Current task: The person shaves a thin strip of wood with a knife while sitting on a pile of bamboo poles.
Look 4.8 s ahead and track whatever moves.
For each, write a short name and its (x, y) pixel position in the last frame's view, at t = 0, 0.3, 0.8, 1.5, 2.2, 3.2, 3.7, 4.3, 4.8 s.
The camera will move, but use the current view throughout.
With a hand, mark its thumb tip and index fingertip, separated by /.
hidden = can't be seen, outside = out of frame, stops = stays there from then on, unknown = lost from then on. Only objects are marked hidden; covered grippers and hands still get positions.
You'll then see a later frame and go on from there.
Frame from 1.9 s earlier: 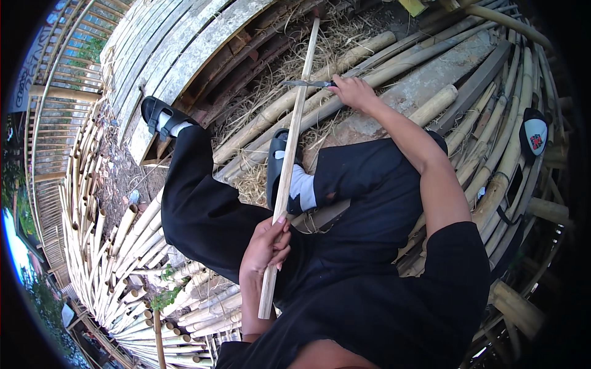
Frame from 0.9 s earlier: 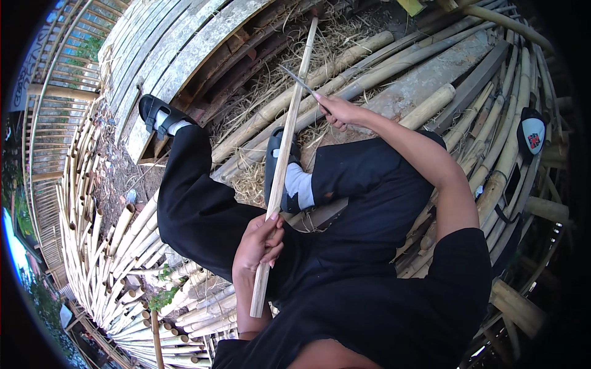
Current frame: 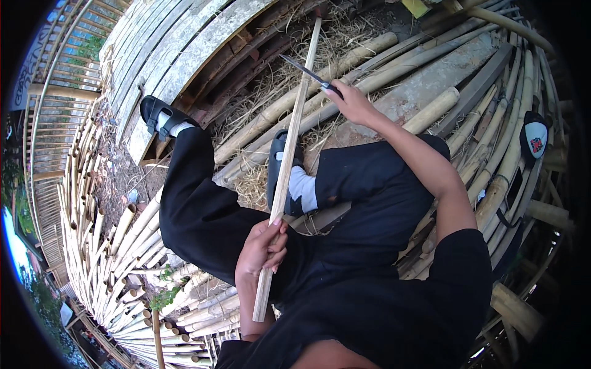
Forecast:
knife with black handle: (315, 77) (311, 100) (318, 81) (318, 78) (361, 56) (294, 108) (347, 74) (311, 97) (325, 74)
right hand: (333, 89)/(340, 90) (323, 115)/(331, 113) (337, 93)/(343, 92) (324, 106)/(329, 105) (370, 65)/(372, 67) (318, 104)/(327, 105) (345, 79)/(355, 88) (319, 98)/(328, 102) (326, 87)/(329, 91)

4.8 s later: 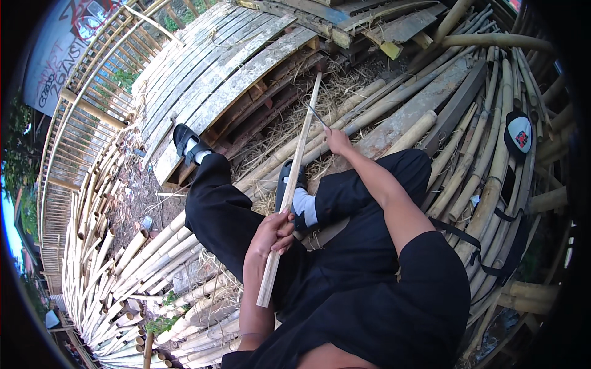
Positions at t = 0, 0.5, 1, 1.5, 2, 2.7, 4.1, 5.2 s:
thin pale bamboo strip: (293, 179) (291, 181) (290, 179) (301, 174) (304, 176) (310, 183) stops
knife with black handle: (320, 120) (330, 118) (311, 127) (318, 122) (299, 146) (336, 140) (331, 140) (322, 161)
left hand: (285, 209)/(291, 220) (284, 211)/(291, 224) (283, 236)/(287, 247) (299, 222)/(305, 232) (308, 233)/(311, 243) (312, 230)/(314, 240) (309, 230)/(309, 234) (308, 232)/(308, 236)
right hand: (322, 130)/(325, 135) (330, 123)/(336, 134) (301, 132)/(305, 143) (304, 128)/(310, 132) (309, 154)/(321, 161) (345, 145)/(356, 148) (342, 143)/(355, 145) (332, 161)/(345, 160)

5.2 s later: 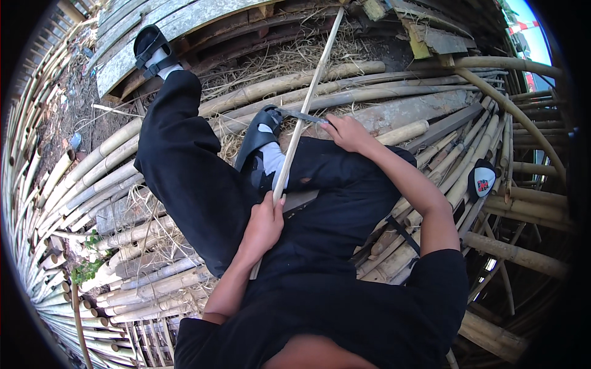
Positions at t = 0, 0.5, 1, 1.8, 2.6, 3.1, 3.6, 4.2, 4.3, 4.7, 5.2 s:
knife with black handle: (309, 118) (334, 77) (320, 81) (347, 71) (291, 151) (340, 86) (329, 69) (330, 65) (331, 64) (329, 68) (326, 91)
left hand: (282, 198)/(277, 200) (282, 200)/(276, 202) (282, 201)/(276, 199) (285, 195)/(283, 212) (288, 189)/(283, 209) stops
right hand: (324, 124)/(333, 127) (338, 90)/(346, 96) (329, 89)/(340, 95) (355, 84)/(358, 95) (310, 158)/(316, 154) (339, 96)/(338, 106) (337, 74)/(340, 87) (335, 68)/(339, 74) (337, 67)/(338, 67) (335, 73)/(332, 63) (337, 99)/(329, 87)

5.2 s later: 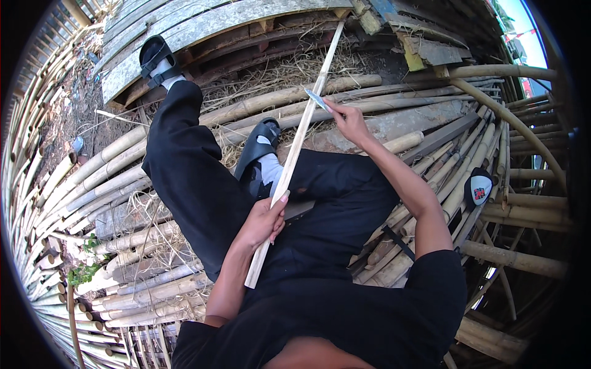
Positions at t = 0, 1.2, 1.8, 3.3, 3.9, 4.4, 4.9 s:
knife with black handle: (322, 103) (321, 103) (325, 73) (319, 112) (330, 83) (317, 122) (288, 151)
right hand: (332, 111)/(325, 99) (334, 113)/(327, 102) (335, 79)/(328, 69) (329, 122)/(323, 108) (338, 89)/(335, 81) (328, 132)/(322, 119) (308, 158)/(298, 147)

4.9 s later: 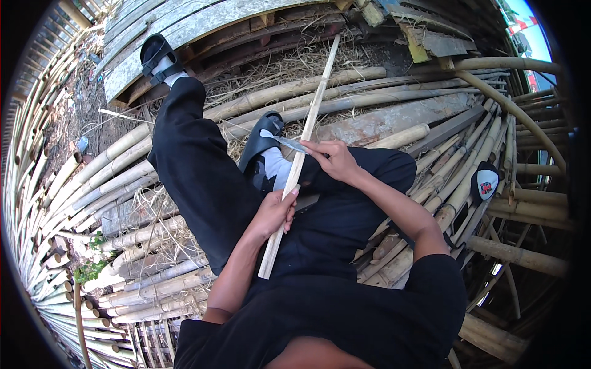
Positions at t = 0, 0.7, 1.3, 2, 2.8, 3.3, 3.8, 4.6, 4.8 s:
knife with black handle: (292, 145) (320, 110) (320, 114) (325, 96) (326, 103) (318, 126) (318, 102) (322, 104) (321, 106)
right hand: (312, 152)/(302, 141) (327, 115)/(322, 106) (330, 121)/(324, 111) (333, 103)/(330, 95) (333, 109)/(329, 101) (327, 132)/(320, 123) (329, 109)/(324, 101) (330, 110)/(324, 102) (331, 113)/(326, 105)

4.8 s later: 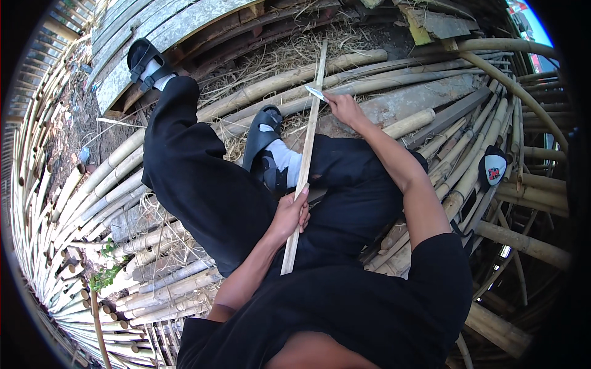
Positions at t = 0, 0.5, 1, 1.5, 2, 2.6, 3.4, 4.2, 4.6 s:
thin pale bamboo strip: (307, 151) (308, 150) (308, 152) (309, 152) (306, 153) (308, 151) (307, 154) (310, 155) (291, 145)
knife with black handle: (319, 95) (316, 111) (318, 97) (323, 105) (319, 120) (319, 96) (316, 131) (321, 116) (349, 63)
left hand: (305, 187)/(305, 205) (305, 186)/(305, 204) (306, 189)/(305, 207) (308, 189)/(307, 208) (306, 188)/(305, 205) (307, 187)/(306, 206) (307, 185)/(306, 203) (305, 191)/(299, 207) (287, 184)/(281, 197)
right hand: (330, 101)/(324, 93) (328, 115)/(319, 109) (327, 101)/(320, 95) (333, 112)/(327, 102) (332, 125)/(323, 116) (329, 100)/(322, 92) (330, 137)/(320, 128) (336, 121)/(325, 109) (377, 76)/(365, 53)

